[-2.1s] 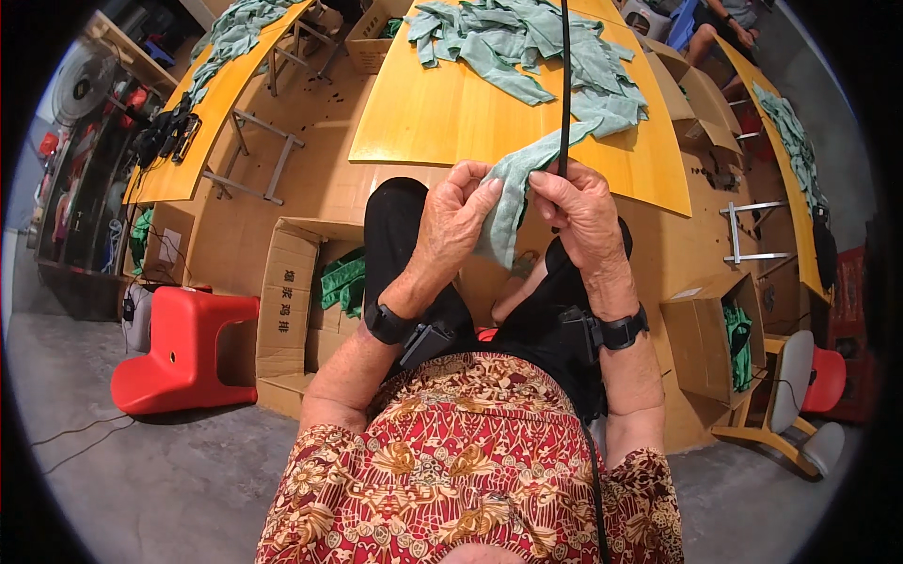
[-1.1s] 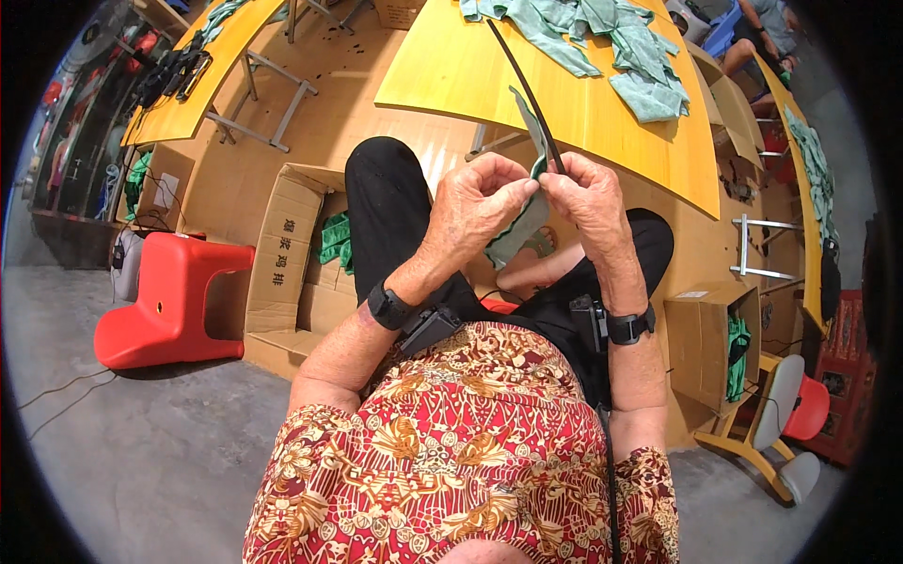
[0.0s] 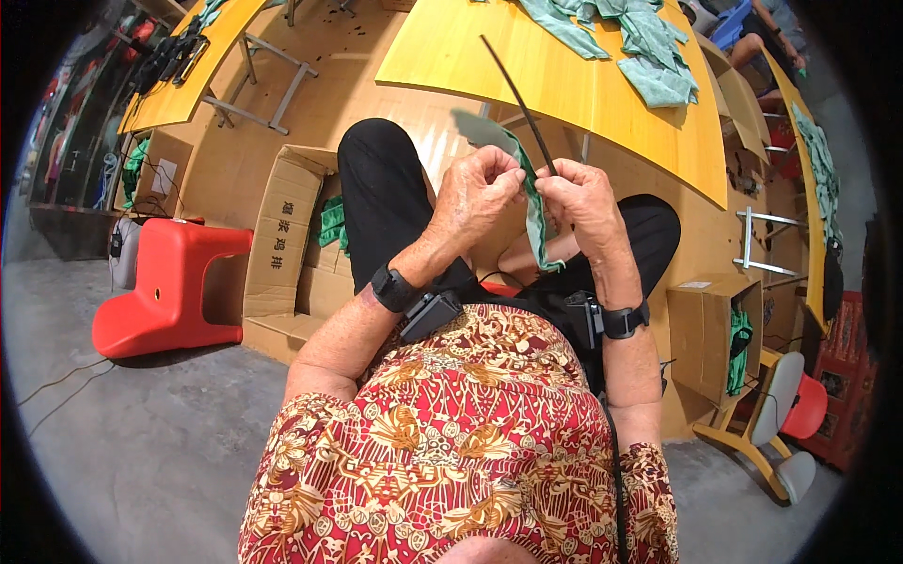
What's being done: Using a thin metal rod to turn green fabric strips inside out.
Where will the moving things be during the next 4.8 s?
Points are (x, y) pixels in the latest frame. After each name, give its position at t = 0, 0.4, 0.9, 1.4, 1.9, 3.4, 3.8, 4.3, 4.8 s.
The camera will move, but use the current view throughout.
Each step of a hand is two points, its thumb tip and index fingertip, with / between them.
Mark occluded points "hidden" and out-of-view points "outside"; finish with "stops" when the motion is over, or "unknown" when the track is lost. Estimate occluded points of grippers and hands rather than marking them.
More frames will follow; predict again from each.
thin black metal rod: (526, 113) (537, 110) (512, 123) (528, 118) (537, 116) (542, 120) (548, 128) (547, 119) (532, 125)
green fabric strip: (528, 176) (529, 174) (519, 181) (515, 191) (524, 191) (519, 194) (517, 202) (516, 185) (508, 199)
left hand: (521, 172)/(517, 179) (525, 182)/(521, 182) (512, 184)/(514, 186) (507, 189)/(507, 192) (514, 176)/(517, 179) (508, 173)/(513, 176) (512, 174)/(515, 178) (511, 172)/(513, 176) (501, 178)/(497, 175)
right hand: (542, 182)/(539, 188) (540, 179)/(537, 184) (528, 187)/(527, 188) (529, 184)/(526, 182) (533, 183)/(529, 182) (531, 179)/(532, 181) (530, 186)/(525, 188) (529, 180)/(527, 180) (521, 186)/(520, 191)

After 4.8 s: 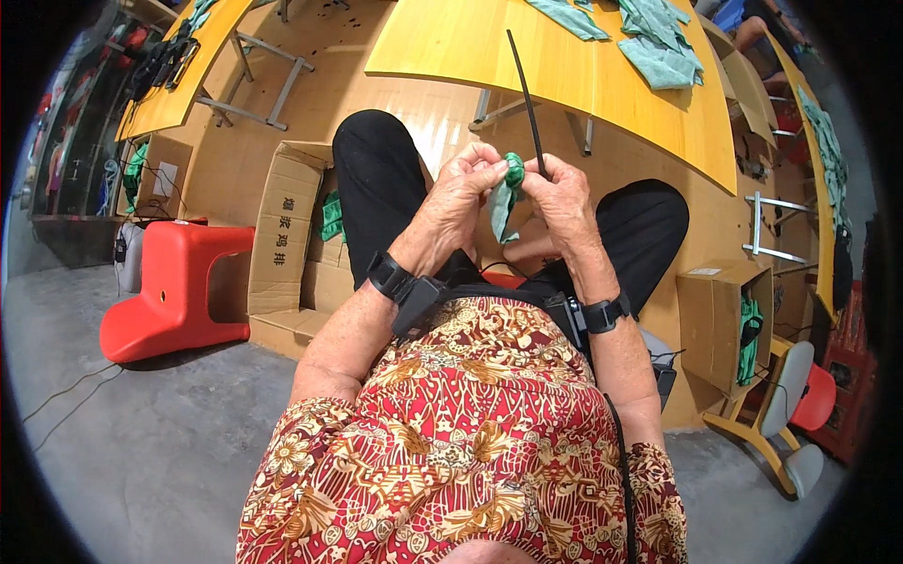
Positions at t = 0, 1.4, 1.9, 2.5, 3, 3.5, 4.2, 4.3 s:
thin black metal rod: (531, 110) (535, 191) (530, 179) (534, 162) (552, 213) (553, 194) (554, 162) (557, 156)
green fabric strip: (508, 188) (480, 174) (482, 142) (492, 110) (516, 140) (528, 137) (448, 109) (448, 109)
left hand: (500, 166)/(496, 163) (467, 122)/(480, 119) (458, 104)/(473, 97) (455, 88)/(465, 67) (479, 103)/(474, 89) (489, 116)/(488, 110) (429, 74)/(438, 62) (429, 75)/(439, 63)
right hand: (521, 174)/(520, 178) (574, 236)/(566, 211) (553, 222)/(541, 204) (563, 216)/(543, 194) (565, 226)/(547, 202) (551, 219)/(533, 220) (598, 223)/(592, 186) (603, 222)/(599, 185)

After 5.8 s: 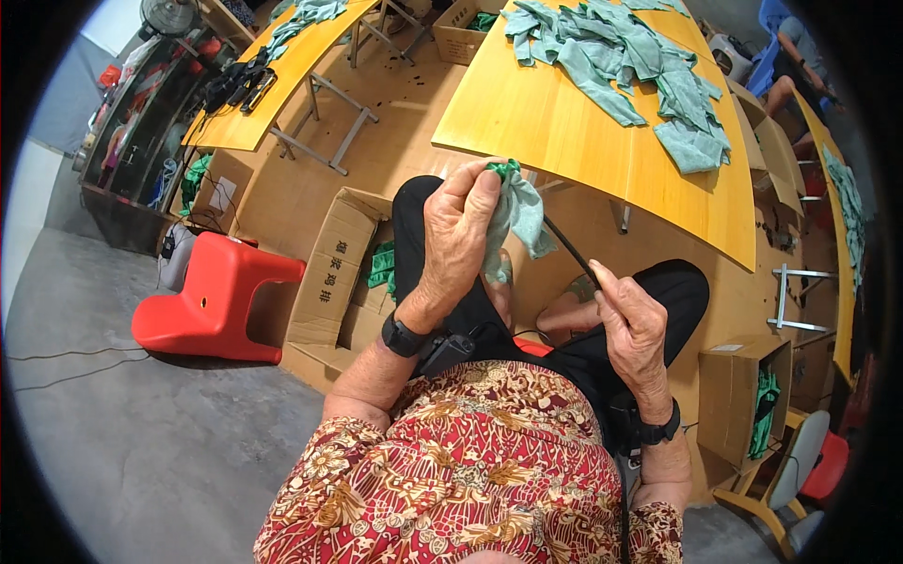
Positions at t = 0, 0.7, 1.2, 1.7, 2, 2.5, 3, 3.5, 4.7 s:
thin black metal rod: (567, 244) (581, 243) (575, 257) (563, 240) (581, 212) (608, 216) (594, 210) (585, 196) (578, 205)
green fabric strip: (515, 209) (522, 224) (523, 228) (543, 200) (570, 180) (560, 178) (561, 183) (565, 168) (530, 182)
left hand: (491, 175)/(512, 168) (504, 182)/(515, 187) (513, 171)/(534, 181) (525, 175)/(508, 155) (551, 156)/(545, 144) (551, 141)/(550, 142) (553, 158)/(549, 154) (546, 158)/(544, 155) (517, 148)/(529, 158)
right hand: (604, 296)/(597, 265) (633, 309)/(627, 277) (617, 312)/(611, 280) (587, 295)/(581, 265) (599, 278)/(596, 248) (623, 276)/(622, 242) (621, 262)/(612, 229) (612, 231)/(597, 205) (628, 260)/(612, 226)

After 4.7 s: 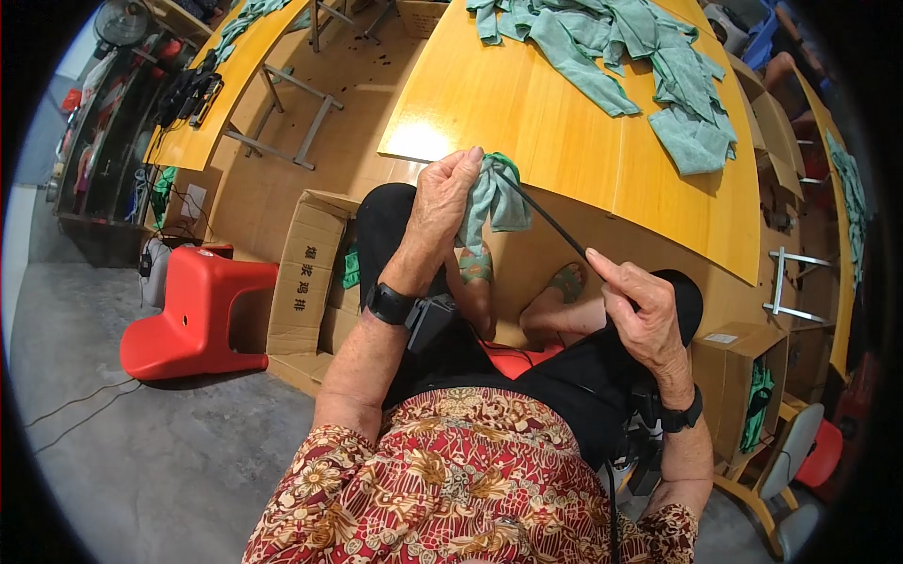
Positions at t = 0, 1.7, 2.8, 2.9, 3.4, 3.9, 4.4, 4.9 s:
thin black metal rod: (553, 224) (555, 216) (566, 212) (554, 219) (556, 223) (546, 223) (566, 228) (566, 234)
green fabric strip: (495, 195) (480, 182) (481, 177) (487, 179) (513, 202) (487, 183) (490, 186) (500, 204)
left hand: (478, 154)/(494, 164) (462, 131)/(478, 144) (466, 136)/(492, 138) (472, 134)/(501, 145) (528, 175)/(551, 202) (471, 148)/(497, 147) (481, 148)/(511, 155) (509, 171)/(536, 190)
right hand: (612, 289)/(593, 252) (617, 287)/(604, 245) (608, 288)/(598, 248) (606, 290)/(592, 248) (594, 281)/(581, 241) (593, 290)/(582, 254) (621, 302)/(607, 261) (617, 296)/(602, 259)

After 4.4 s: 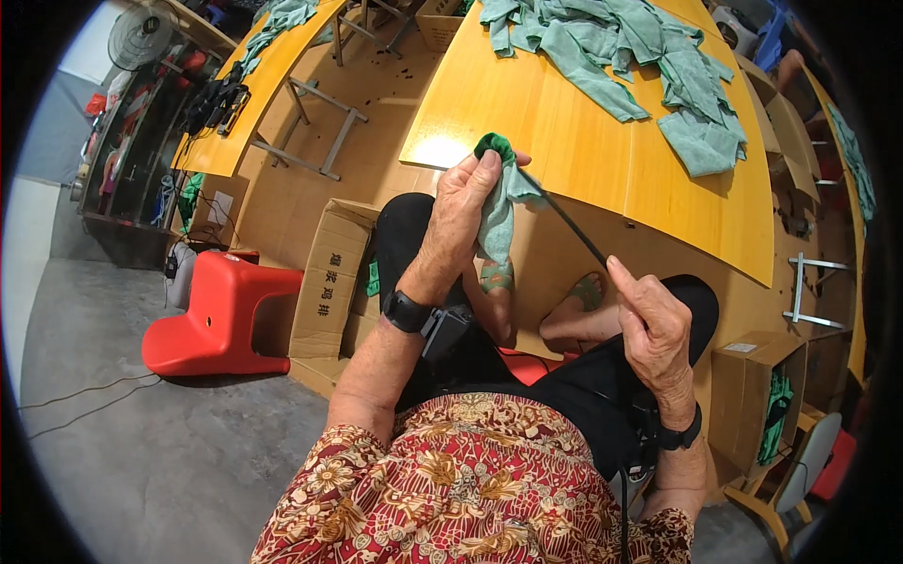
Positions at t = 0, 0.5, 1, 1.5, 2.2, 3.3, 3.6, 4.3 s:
green fabric strip: (502, 190) (512, 207) (514, 207) (497, 200) (513, 201) (533, 209) (521, 205) (517, 176)
left hand: (493, 154)/(522, 161) (519, 175)/(547, 194) (542, 193)/(560, 207) (487, 158)/(527, 168) (505, 156)/(546, 168) (518, 170)/(541, 167) (503, 145)/(542, 160) (504, 143)/(524, 141)
right hand: (632, 302)/(616, 260) (628, 296)/(612, 259) (607, 282)/(591, 246) (627, 308)/(610, 267) (642, 310)/(624, 269) (638, 294)/(622, 260) (622, 297)/(606, 260) (589, 287)/(582, 250)

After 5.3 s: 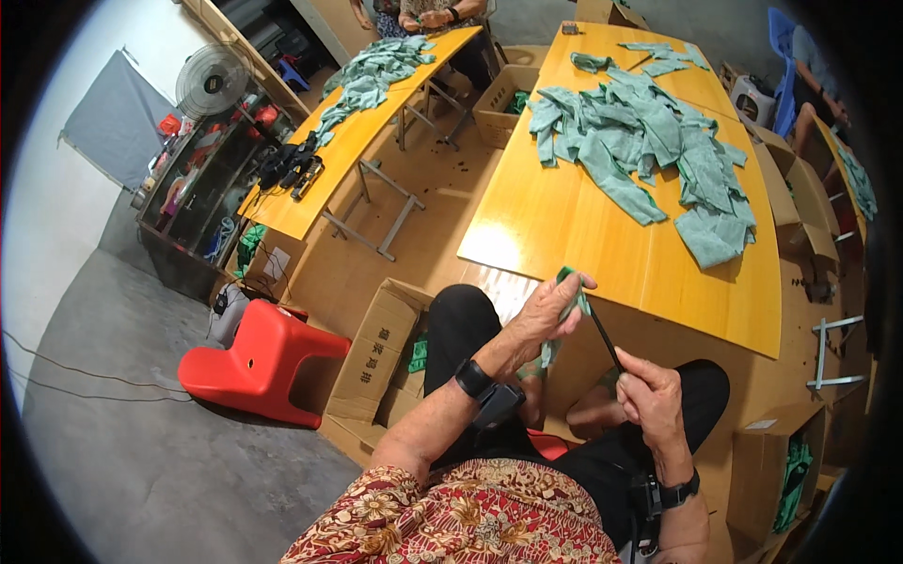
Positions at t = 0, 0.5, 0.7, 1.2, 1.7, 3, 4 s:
thin black metal rod: (604, 336) (614, 307) (612, 311) (614, 315) (615, 324) (601, 335) (603, 358)
green fabric strip: (569, 296) (589, 254) (592, 262) (593, 260) (595, 263) (568, 288) (520, 297)
left hand: (577, 274)/(592, 289) (583, 269)/(569, 248) (585, 270)/(581, 266) (584, 267)/(578, 265) (584, 269)/(580, 267) (571, 281)/(574, 272) (518, 291)/(517, 280)
right hand: (626, 380)/(617, 352) (627, 361)/(626, 330) (627, 361)/(625, 330) (634, 375)/(631, 343) (633, 382)/(630, 351) (613, 378)/(615, 350) (618, 400)/(620, 398)

